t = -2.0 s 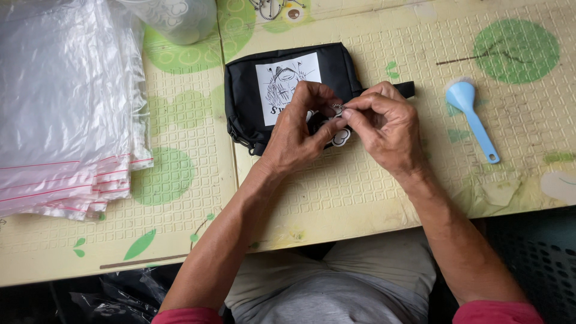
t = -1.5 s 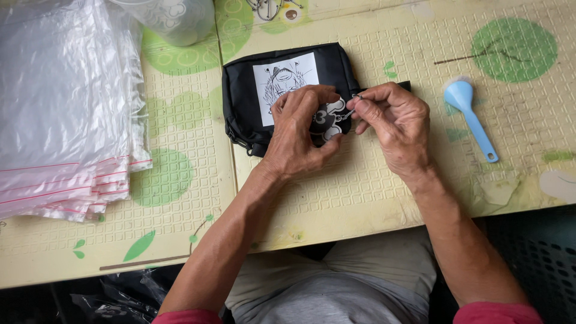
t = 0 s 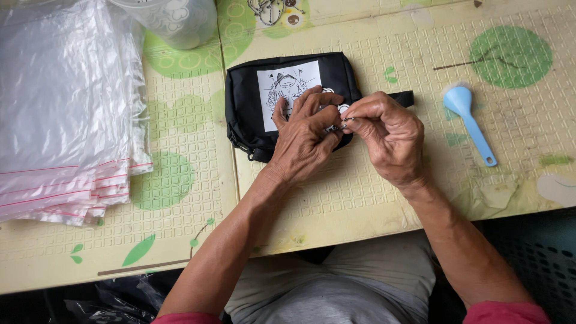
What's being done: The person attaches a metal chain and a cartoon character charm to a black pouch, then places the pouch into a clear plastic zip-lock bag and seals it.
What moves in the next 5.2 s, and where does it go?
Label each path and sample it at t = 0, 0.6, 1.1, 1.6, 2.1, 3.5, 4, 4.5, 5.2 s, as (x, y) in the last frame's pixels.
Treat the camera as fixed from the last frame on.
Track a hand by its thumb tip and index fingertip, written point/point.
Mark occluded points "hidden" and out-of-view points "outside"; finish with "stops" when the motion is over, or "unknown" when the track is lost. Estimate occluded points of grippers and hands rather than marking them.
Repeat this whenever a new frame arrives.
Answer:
cartoon skull charm: (333, 111) (331, 114) (331, 109) (327, 114) (320, 107) (323, 111) (319, 118) stops
short metal ball chain: (340, 125) (338, 122) (342, 86) (350, 113) (339, 90) (334, 125) stops
left hand: (340, 132)/(341, 132) (341, 133)/(336, 119) (340, 132)/(344, 121) (342, 134)/(335, 95) (336, 129)/(325, 107) (344, 133)/(332, 100) (296, 81)/(296, 65) (276, 69)/(285, 62) (261, 66)/(260, 59)
right hand: (349, 115)/(348, 118) (350, 94)/(357, 94) (350, 90)/(353, 90) (363, 96)/(364, 97) (353, 93)/(349, 89) outside outside unknown

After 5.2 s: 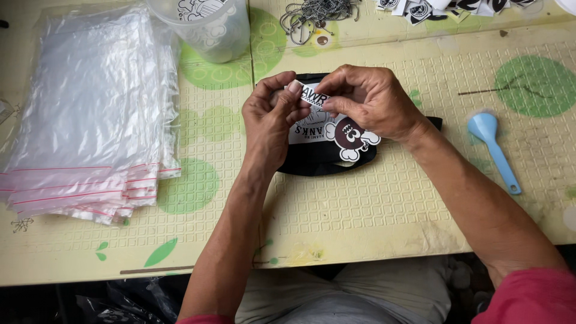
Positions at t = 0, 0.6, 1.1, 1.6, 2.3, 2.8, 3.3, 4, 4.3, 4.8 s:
small NAWR! sticker: (311, 95) (316, 121) (318, 102) (318, 109) (316, 102) (315, 103) (313, 104) (314, 99) (301, 113) (311, 121)
left hand: (296, 84)/(294, 77) (315, 100)/(307, 85) (313, 105)/(294, 78) (317, 108)/(290, 72) (305, 105)/(307, 91) (303, 102)/(306, 94) (298, 99)/(306, 97) (258, 82)/(250, 80) (268, 107)/(260, 94) (269, 112)/(262, 98)
right hand: (323, 102)/(315, 90) (319, 113)/(315, 93) (321, 103)/(321, 95) (320, 111)/(315, 105) (323, 109)/(320, 90) (326, 108)/(321, 95) (328, 108)/(322, 96) (321, 109)/(320, 93) (317, 112)/(331, 113) (330, 94)/(338, 84)

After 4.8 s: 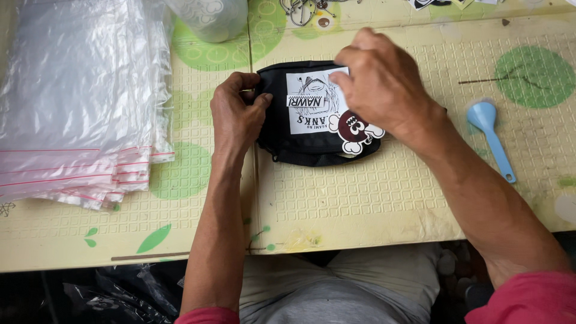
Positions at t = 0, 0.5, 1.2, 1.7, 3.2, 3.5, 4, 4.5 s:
black pouch: (319, 112) (322, 114) (322, 113) (328, 119) (327, 121) (330, 121) (352, 115) (354, 116)
cartoon skull charm: (354, 128) (354, 128) (354, 128) (354, 128) (354, 128) (354, 128) (400, 131) (399, 131)
small NAWR! sticker: (306, 102) (306, 102) (306, 102) (306, 102) (306, 102) (306, 102) (342, 106) (344, 106)
clear zip-lock bag: hidden hidden (69, 99) (86, 89) outside outside (213, 147) (205, 117)
left hand: (268, 97)/(261, 82) (271, 98)/(264, 88) (147, 86)/(156, 78) (86, 104)/(71, 115) (22, 125)/(19, 120) outside (241, 112)/(236, 123) (258, 103)/(253, 76)
right hand: (332, 80)/(341, 69) (373, 97)/(383, 78) (379, 98)/(377, 89) (383, 103)/(382, 92) (381, 106)/(380, 93) (385, 106)/(381, 92) (411, 100)/(404, 85) (413, 102)/(406, 87)

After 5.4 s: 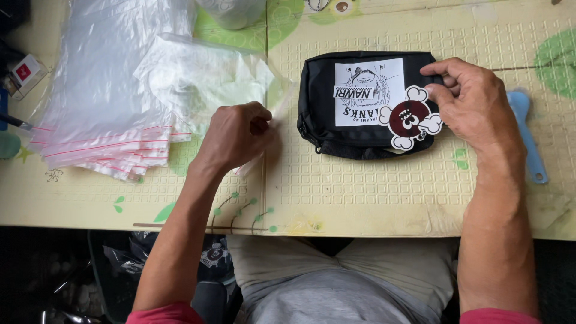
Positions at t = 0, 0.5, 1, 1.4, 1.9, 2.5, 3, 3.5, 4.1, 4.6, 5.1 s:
black pouch: (366, 105) (366, 106) (367, 104) (365, 106) (365, 106) (370, 106) (354, 119) (357, 117) (346, 118) (338, 117) (332, 120)
cartoon skull charm: (409, 118) (409, 118) (409, 118) (409, 118) (409, 118) (409, 118) (402, 135) (397, 132) (378, 136) (375, 135) (364, 140)
small NAWR! sticker: (353, 93) (353, 93) (353, 93) (353, 93) (353, 93) (353, 93) (340, 117) (340, 111) (328, 110) (324, 108) (318, 110)
clear zip-lock bag: (212, 88) (216, 87) (217, 101) (212, 108) (212, 106) (216, 107) (212, 107) stops
left hand: (263, 129)/(268, 125) (264, 119)/(258, 117) (277, 117)/(264, 125) (284, 107)/(275, 112) (289, 106)/(279, 111) (282, 111)/(288, 80) (286, 112)/(289, 89) (289, 105)/(289, 92) stops
right hand: (428, 90)/(422, 74) (429, 90)/(422, 74) (428, 87)/(423, 72) (397, 78)/(398, 70) (293, 98)/(297, 100) (316, 130)/(317, 102) (315, 167)/(300, 138) (305, 153)/(294, 131) (282, 155)/(289, 133) (308, 156)/(295, 155) (286, 165)/(284, 154)

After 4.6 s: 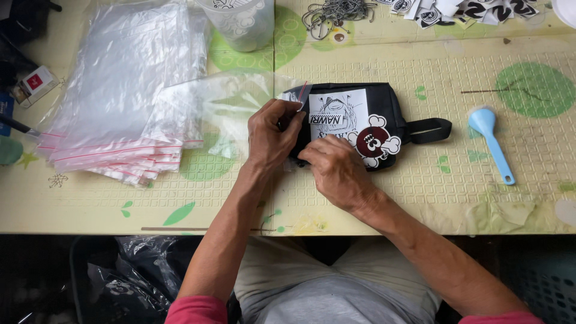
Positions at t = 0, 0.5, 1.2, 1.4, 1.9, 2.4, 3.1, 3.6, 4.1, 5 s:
black pouch: (342, 124) (337, 126) (339, 129) (337, 129) (331, 126) (334, 127) (330, 123) (327, 122) (320, 118) (336, 121)
cartoon skull charm: (373, 141) (364, 145) (365, 147) (362, 145) (356, 144) (360, 145) (358, 144) (359, 141) (354, 136) (365, 139)
small NAWR! sticker: (327, 119) (322, 120) (322, 121) (320, 120) (317, 119) (318, 120) (317, 119) (315, 118) (310, 114) (327, 115)
clear zip-lock bag: (227, 113) (227, 114) (227, 115) (228, 113) (225, 112) (222, 114) (230, 112) (234, 114) (228, 111) (245, 115)
left hand: (301, 112)/(300, 106) (299, 112)/(298, 106) (299, 113)/(299, 106) (301, 113)/(300, 107) (299, 115)/(298, 108) (298, 117)/(293, 110) (290, 143)/(281, 141) (283, 164)/(284, 161) (286, 160)/(287, 160) (308, 158)/(309, 157)
right hand: (315, 159)/(302, 158) (296, 167)/(293, 157) (391, 115)/(400, 103) (393, 117)/(399, 99) (385, 115)/(379, 109) (302, 164)/(302, 162) (298, 157)/(298, 158) (295, 153)/(301, 161) (295, 153)/(290, 152) (381, 111)/(388, 103)

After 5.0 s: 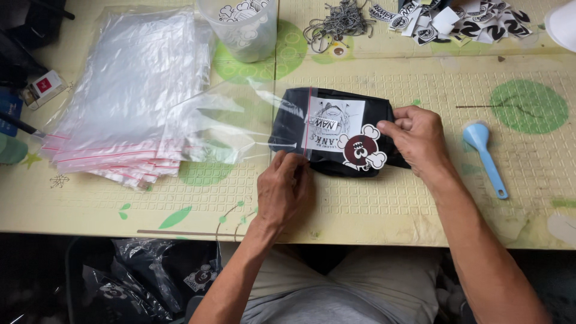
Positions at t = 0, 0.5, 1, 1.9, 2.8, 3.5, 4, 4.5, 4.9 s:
black pouch: (332, 131) (323, 130) (317, 132) (316, 128) (306, 127) (292, 126) (312, 126) (301, 131) (325, 131)
cartoon skull charm: (361, 149) (354, 147) (341, 146) (344, 143) (334, 143) (327, 140) (351, 145) (354, 147) (356, 149)
small NAWR! sticker: (324, 125) (316, 122) (302, 123) (305, 121) hidden hidden (305, 120) (290, 127) (311, 126)
clear zip-lock bag: (243, 122) (245, 121) (239, 123) (251, 126) (245, 127) (252, 123) (273, 123) (278, 133) (310, 130)
left hand: (304, 166)/(305, 165) (292, 92)/(287, 82) (310, 83)/(301, 91) (325, 83)/(324, 83) (325, 147)/(311, 137) (314, 137)/(311, 139) (343, 140)/(340, 138) (352, 143)/(352, 141) (288, 109)/(266, 98)
right hand: (376, 122)/(383, 115) (370, 118)/(377, 107) (358, 120)/(366, 106) (339, 137)/(351, 116) (342, 133)/(348, 130) (321, 161)/(325, 133) (357, 149)/(352, 133) (350, 112)/(349, 123) (374, 113)/(375, 118)

